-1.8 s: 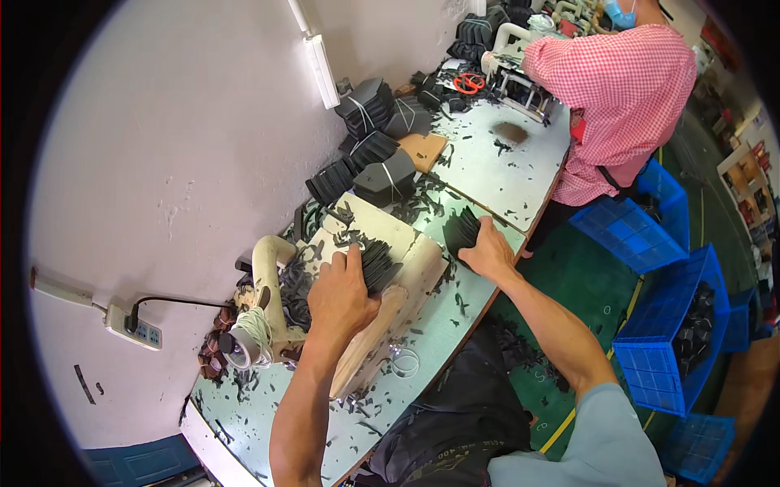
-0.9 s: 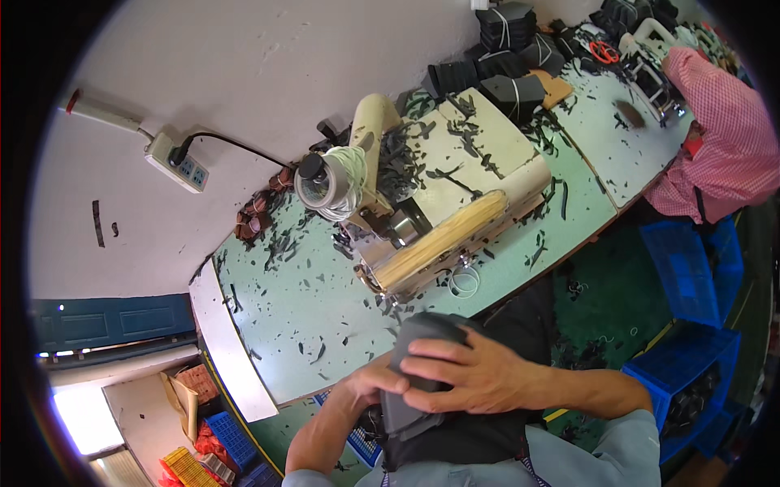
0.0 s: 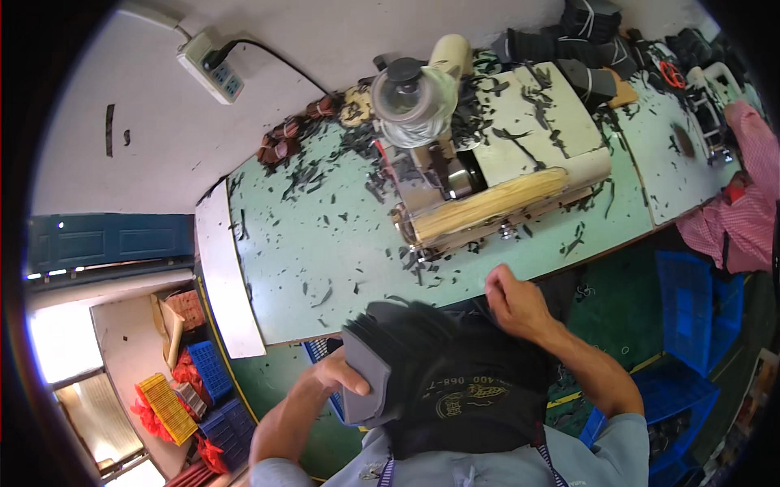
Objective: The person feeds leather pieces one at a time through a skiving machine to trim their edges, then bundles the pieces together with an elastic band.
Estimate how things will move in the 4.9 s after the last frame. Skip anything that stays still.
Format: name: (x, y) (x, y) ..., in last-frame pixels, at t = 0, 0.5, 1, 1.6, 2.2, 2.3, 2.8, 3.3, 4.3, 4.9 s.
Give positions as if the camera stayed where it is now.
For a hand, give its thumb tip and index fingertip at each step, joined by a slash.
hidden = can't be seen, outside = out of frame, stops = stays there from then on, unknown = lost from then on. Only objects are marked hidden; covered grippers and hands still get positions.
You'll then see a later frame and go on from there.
stack of dark leather pieces: (388, 365) (404, 378) (343, 329) (420, 380) (374, 355) (354, 382) hidden hidden hidden hidden
white elastic band: (488, 281) (469, 327) (389, 342) (402, 388) (368, 368) (344, 380) hidden hidden hidden hidden
bundle of dark leather pieces: (587, 83) (587, 83) (587, 83) (587, 83) (587, 83) (587, 83) (587, 83) (582, 89) (456, 307) (423, 345)
white elastic band: (590, 82) (590, 82) (590, 82) (590, 82) (590, 82) (590, 82) (590, 82) (571, 123) (455, 313) (428, 358)
left hand: (361, 399)/(402, 363) (372, 422)/(416, 348) (330, 349)/(365, 318) (387, 424)/(424, 354) (376, 377)/(335, 344) (352, 390)/(317, 368) (369, 398)/(365, 394) (366, 361)/(361, 349) (420, 328)/(455, 309) (402, 361)/(427, 321)
right hand: (491, 296)/(497, 293) (484, 306)/(461, 314) (501, 372)/(508, 363) (413, 337)/(420, 329) (395, 446)/(351, 405) (387, 431)/(352, 384) (612, 126)/(611, 111) (595, 114)/(594, 75) (490, 317)/(501, 311) (467, 369)/(475, 371)

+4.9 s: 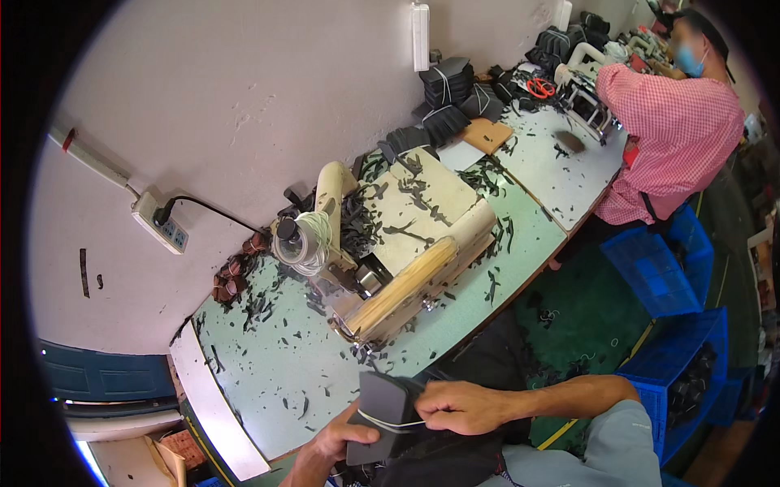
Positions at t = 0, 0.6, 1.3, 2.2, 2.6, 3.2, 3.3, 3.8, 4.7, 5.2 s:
bundle of dark leather pieces: (388, 418) (417, 431) (343, 384) (317, 387) (318, 385) (305, 401) (303, 406) (304, 406) (301, 420) (307, 409)
left hand: (372, 433)/(388, 398) (385, 486)/(406, 423) (319, 415)/(332, 396) (329, 397)/(287, 389) (340, 386)/(282, 379) (315, 403)/(266, 401) (316, 405)/(267, 404) (319, 409)/(267, 409) (302, 419)/(277, 423) (321, 410)/(281, 408)
right hand: (429, 423)/(438, 423) (428, 411)/(451, 413) (464, 286)/(471, 279) (319, 381)/(336, 346) (328, 376)/(335, 367) (327, 346)/(320, 326) (312, 362)/(304, 339) (320, 397)/(314, 378) (322, 371)/(308, 352) (310, 404)/(319, 389)

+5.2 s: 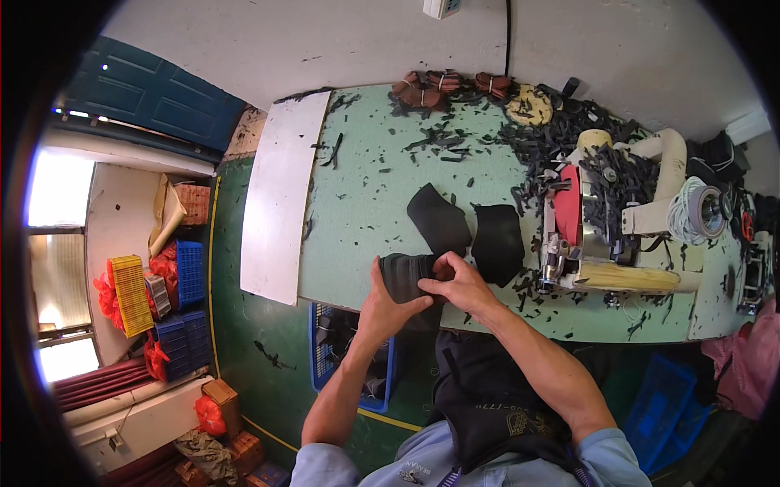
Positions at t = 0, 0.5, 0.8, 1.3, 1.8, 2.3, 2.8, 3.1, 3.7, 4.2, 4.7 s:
bundle of dark leather pieces: (409, 282) (400, 283) (406, 287) (412, 290) (418, 286) (402, 277) (418, 285) (411, 279) (422, 281) (400, 282) (416, 268)
left hand: (430, 298)/(374, 257) (413, 294)/(368, 277) (421, 298)/(386, 276) (417, 293)/(389, 274) (428, 294)/(410, 268) (414, 289)/(389, 270) (427, 292)/(422, 286) (411, 283)/(412, 278) (435, 296)/(421, 284) (398, 282)/(397, 276) (423, 293)/(410, 278)
right hand: (421, 283)/(436, 271) (414, 275)/(430, 252) (417, 284)/(425, 275) (461, 262)/(484, 233) (425, 282)/(442, 275) (400, 286)/(431, 261) (436, 283)/(436, 275) (470, 260)/(474, 250) (424, 278)/(446, 265) (413, 260)/(436, 244) (412, 284)/(429, 270)

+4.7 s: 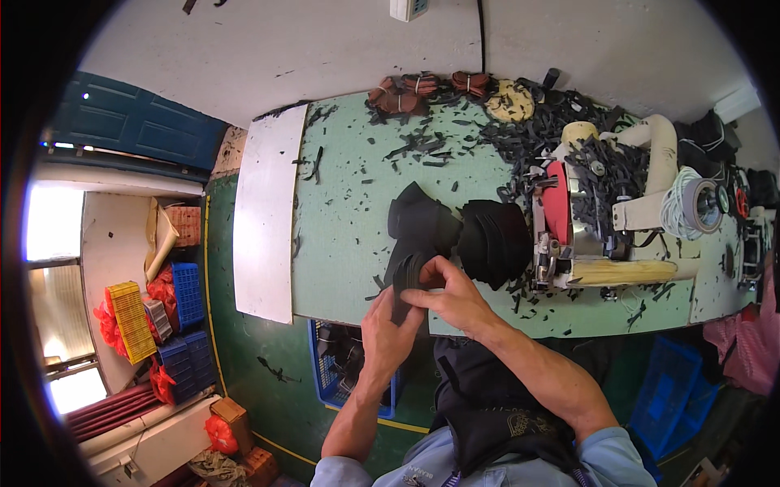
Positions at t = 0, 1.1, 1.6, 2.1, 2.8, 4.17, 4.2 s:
bundle of dark leather pieces: (408, 278) (413, 220) stops
fanned pile of black leather pieces: (495, 242) (485, 236) (493, 234) (497, 248) (508, 268) (602, 298) (602, 298)
left hand: (417, 303)/(403, 288) (443, 244)/(430, 219) (483, 261)/(451, 220) (488, 263)/(452, 223) (492, 265)/(474, 244) (569, 253)/(550, 233) (570, 251)/(551, 232)
right hand: (405, 296)/(421, 280) (492, 250)/(504, 244) (489, 264)/(501, 245) (485, 275)/(496, 255) (494, 283)/(502, 255) (588, 306)/(577, 294) (590, 303)/(578, 291)

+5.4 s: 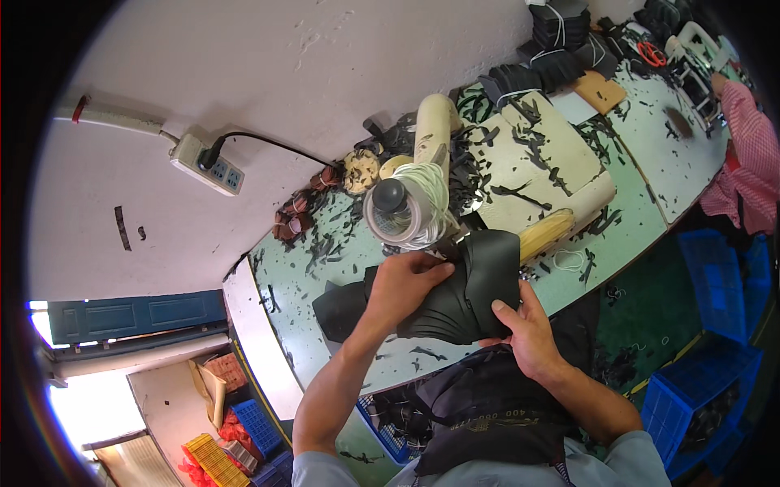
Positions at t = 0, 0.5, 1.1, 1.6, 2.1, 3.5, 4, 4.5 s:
fanned pile of black leather pieces: (469, 290) (473, 290) (484, 286) (481, 287) (486, 286) hidden (432, 323) (457, 299)
left hand: (441, 272)/(432, 266) (437, 272)/(433, 265) (439, 276)/(438, 266) (439, 272)/(434, 271) (435, 273)/(431, 267) (415, 417)/(421, 393) (425, 286)/(420, 278) (438, 275)/(428, 260)
right hand: (494, 302)/(493, 280) (498, 301)/(498, 278) (509, 303)/(510, 274) (508, 303)/(509, 275) (514, 304)/(511, 280) (457, 426)/(448, 400) (446, 324)/(428, 320) (472, 301)/(457, 296)

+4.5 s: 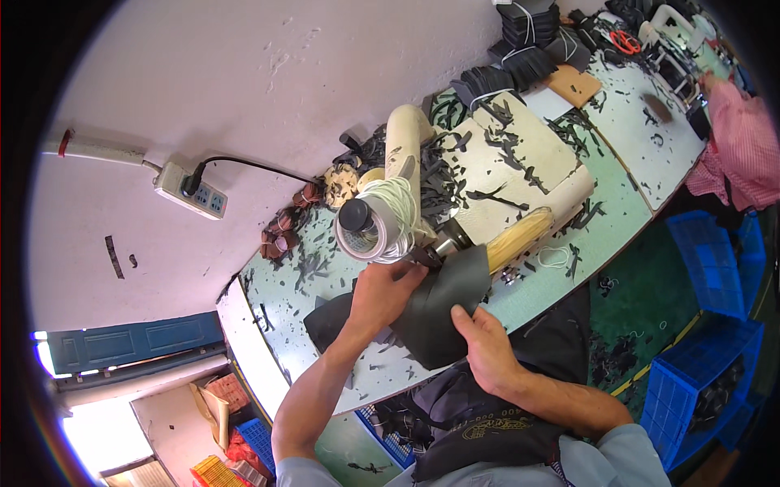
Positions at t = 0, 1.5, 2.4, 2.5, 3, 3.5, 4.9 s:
fanned pile of black leather pieces: (441, 307) (452, 310) (457, 305) (460, 301) (459, 307) (460, 310) (405, 319)
left hand: (420, 285)/(411, 271) (416, 282)/(412, 275) (418, 280)/(411, 274) (414, 284)/(414, 278) (415, 286)/(411, 282) (415, 285)/(409, 281) (408, 289)/(405, 292)
right hand: (456, 307)/(442, 304) (464, 318)/(463, 295) (471, 319)/(469, 295) (471, 317)/(468, 294) (469, 325)/(464, 309) (471, 330)/(466, 304) (488, 263)/(486, 241)

